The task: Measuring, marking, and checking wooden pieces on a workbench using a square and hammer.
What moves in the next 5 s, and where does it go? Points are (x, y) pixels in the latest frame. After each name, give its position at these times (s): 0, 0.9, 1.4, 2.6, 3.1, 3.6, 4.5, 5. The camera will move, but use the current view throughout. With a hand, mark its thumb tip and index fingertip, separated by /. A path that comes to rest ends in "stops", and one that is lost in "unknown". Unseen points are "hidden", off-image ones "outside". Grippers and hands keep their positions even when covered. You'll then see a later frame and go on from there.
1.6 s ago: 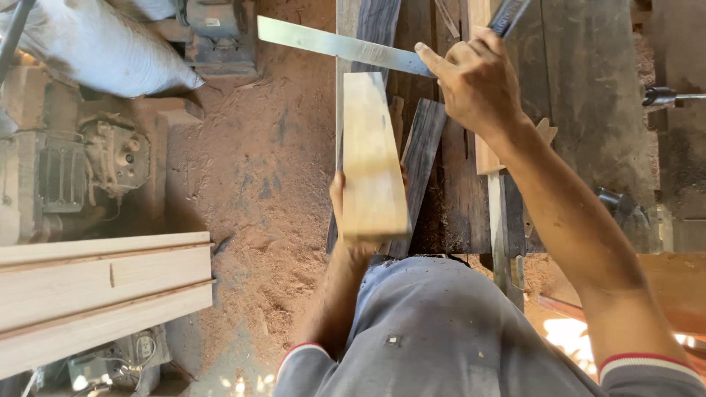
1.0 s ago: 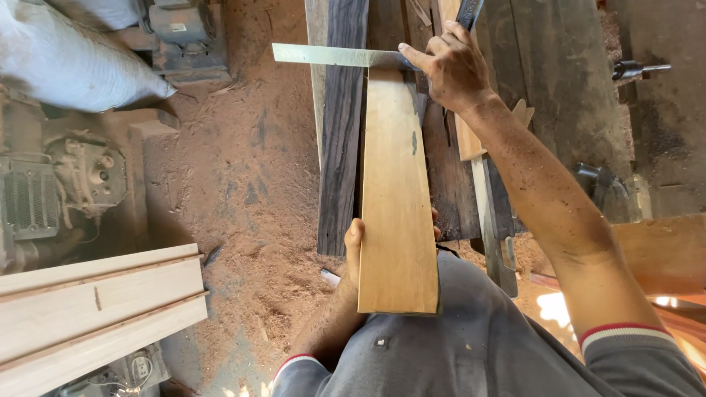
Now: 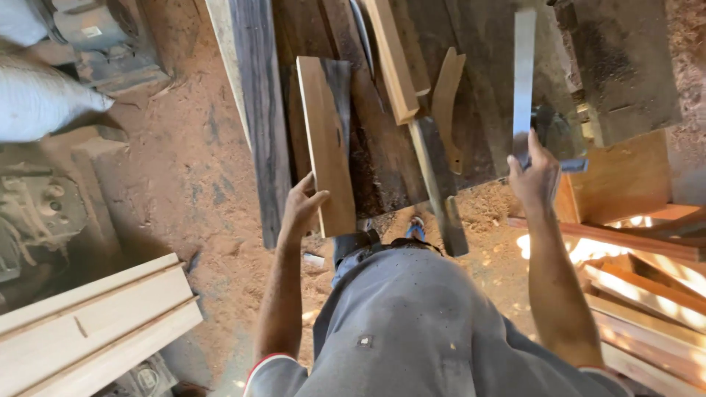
light wooden board with dark streak: (327, 146) (329, 166) (329, 166) (329, 166) (329, 166) (329, 146) (410, 181) (406, 168)
metal try square: (523, 105) (470, 93) (477, 94) stops
claw hammer: (548, 174) (548, 174) (562, 183) (511, 244) (511, 176) (497, 167) stops
left hand: (327, 197)/(322, 174) (459, 231)/(422, 214) (465, 230)/(421, 213) (466, 240)/(425, 216) (432, 215)/(392, 195) (346, 149)/(312, 125) (413, 162)/(395, 141) (409, 150)/(391, 132)
right hand: (511, 163)/(532, 133) (497, 116)/(512, 87) (541, 202)/(545, 192) (521, 268)/(520, 242) (519, 204)/(525, 178) (439, 199)/(442, 179) (431, 263)/(436, 231) (432, 252)/(431, 227)

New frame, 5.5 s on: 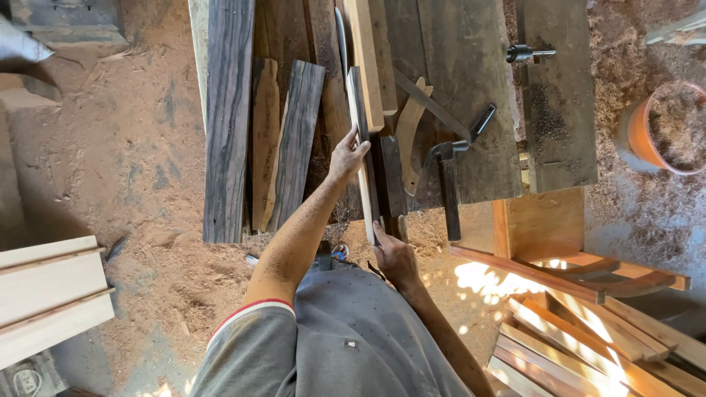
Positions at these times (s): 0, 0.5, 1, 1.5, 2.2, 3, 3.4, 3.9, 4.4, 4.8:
light wooden board with dark streak: (363, 154) (363, 146) (360, 137) (358, 118) (351, 81) (343, 51) (343, 44) (342, 38) (337, 25) (336, 17)
curved wooden push stick: (408, 132) (408, 132) (408, 132) (408, 132) (408, 132) (408, 132) (407, 123) (418, 151) (370, 145) (367, 131)
left hand: (368, 144)/(353, 123) (367, 136)/(353, 116) (366, 133)/(353, 113) (366, 149)/(358, 137) (369, 180)/(358, 143) (354, 150)/(358, 120) (354, 134)/(356, 102) (353, 120)/(352, 84) (352, 117)/(352, 81) (341, 105)/(345, 71)
right hand: (373, 244)/(377, 222) (372, 236)/(375, 215) (370, 228)/(372, 211) (370, 207)/(370, 191) (370, 171)/(366, 157) (381, 146)/(381, 133) (409, 171)/(408, 146) (418, 206)/(435, 179) (372, 188)/(387, 155) (369, 171)/(382, 139)

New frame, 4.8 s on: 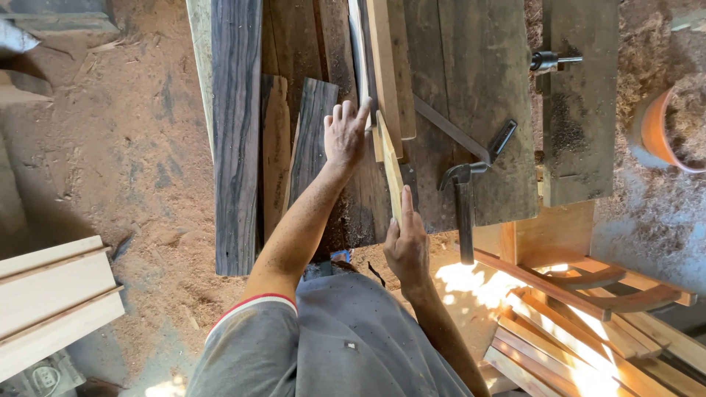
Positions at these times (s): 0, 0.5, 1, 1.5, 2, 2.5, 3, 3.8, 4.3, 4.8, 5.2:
light wooden board with dark streak: (362, 46) (365, 36) (361, 13) outside outside outside outside (386, 203) (387, 206) (389, 197) (388, 191)
curved wooden push stick: (392, 171) (387, 147) (384, 116) (374, 78) (378, 21) (443, 144) (437, 170) stops
left hand: (360, 130)/(366, 97) (324, 119)/(317, 90) (304, 121)/(297, 97) (301, 93)/(296, 70) outside outside outside (365, 192)/(362, 178) (392, 193)/(380, 165) (393, 185)/(379, 159) (392, 177)/(378, 152)
right hand: (395, 219)/(410, 188) (389, 197)/(407, 163) (385, 165)/(401, 130) (378, 121)/(396, 82) (381, 59)/(398, 15) (443, 190)/(451, 157) (457, 212)/(477, 184) (408, 277)/(416, 273) (392, 301)/(403, 264) (402, 287)/(401, 263) (403, 284)/(399, 261)

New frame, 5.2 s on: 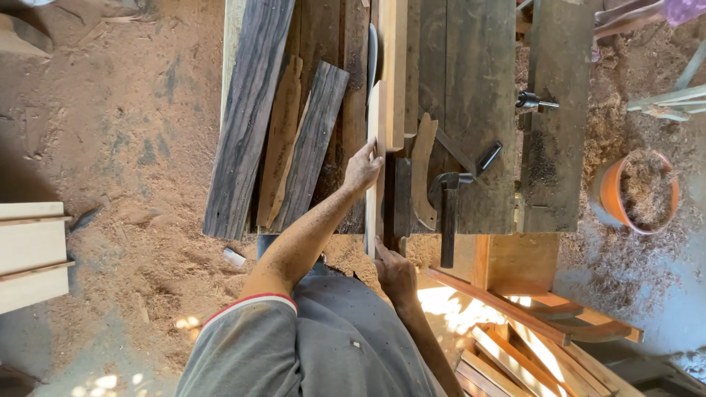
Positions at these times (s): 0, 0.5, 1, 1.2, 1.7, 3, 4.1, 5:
light wooden board with dark streak: (376, 168) (376, 159) (378, 142) (376, 132) (379, 112) (378, 66) (374, 54) (370, 36)
curved wooden push stick: (421, 172) (421, 172) (421, 172) (421, 172) (421, 172) (421, 172) (401, 175) (384, 144)
left hand: (382, 158)/(372, 135) (382, 150)/(373, 127) (381, 144)/(373, 122) (381, 147)/(374, 126) (379, 163)/(372, 144) (373, 162)/(382, 124) (369, 133)/(378, 90) (350, 111)/(370, 79)
right hand: (378, 257)/(378, 235) (377, 249)/(379, 229) (378, 232)/(378, 213) (381, 222)/(379, 205) (378, 195)/(381, 182) (386, 156)/(389, 144) (404, 219)/(424, 195) (381, 182)/(402, 154)

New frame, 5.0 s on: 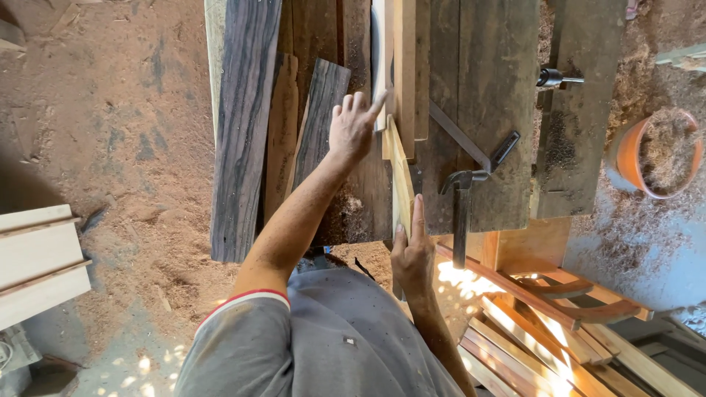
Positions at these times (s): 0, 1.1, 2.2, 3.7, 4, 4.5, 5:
light wooden board with dark streak: (382, 50) (378, 18) outside (291, 57) (306, 174) (327, 215) (364, 217)
metal try square: (463, 140) (463, 140) (463, 140) (463, 140) (466, 148) (505, 145) (397, 249)
curved wooden push stick: (402, 176) (395, 114) outside (549, 184) (546, 228) stops
left hand: (359, 126)/(381, 90) (332, 143)/(328, 117) (330, 27)/(319, 6) (257, 117)/(299, 127) (273, 223)/(334, 202) (307, 256)/(358, 234) (342, 241)/(383, 226)
right hand: (401, 227)/(423, 197) (392, 170)/(416, 137) (409, 58)/(434, 19) (478, 179)/(495, 168) (477, 176)/(488, 162) (520, 186)/(533, 175) (459, 256)/(445, 249)

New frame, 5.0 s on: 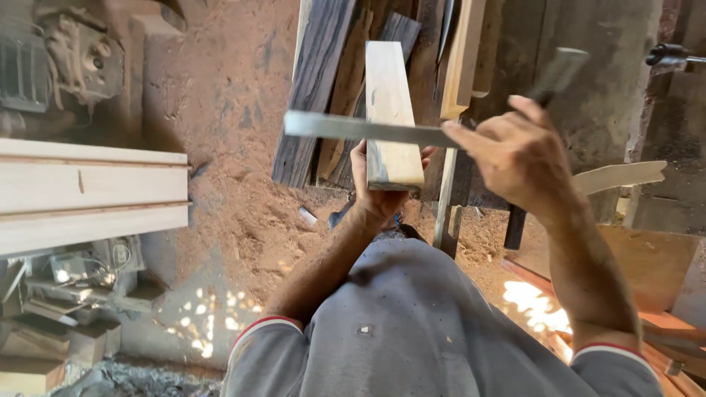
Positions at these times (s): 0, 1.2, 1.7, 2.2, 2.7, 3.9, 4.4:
light wooden board with dark streak: (392, 114) (399, 164) (427, 174) (408, 160) (375, 122) (482, 185) (509, 209)
metal try square: (414, 135) (431, 21) (414, 24) (389, 95) (564, 110) (574, 152) (574, 152)
left hand: (369, 135)/(409, 128) (343, 181)/(420, 187) (374, 195)/(451, 197) (365, 178)/(424, 178) (376, 200)/(386, 160) (501, 126)/(471, 103) (532, 198)/(527, 163)
right hand: (472, 138)/(457, 126) (479, 31)/(458, 13) (478, 23)/(446, 14) (448, 99)/(425, 94) (549, 140)/(575, 113) (473, 256)/(521, 241) (470, 287)/(502, 249)

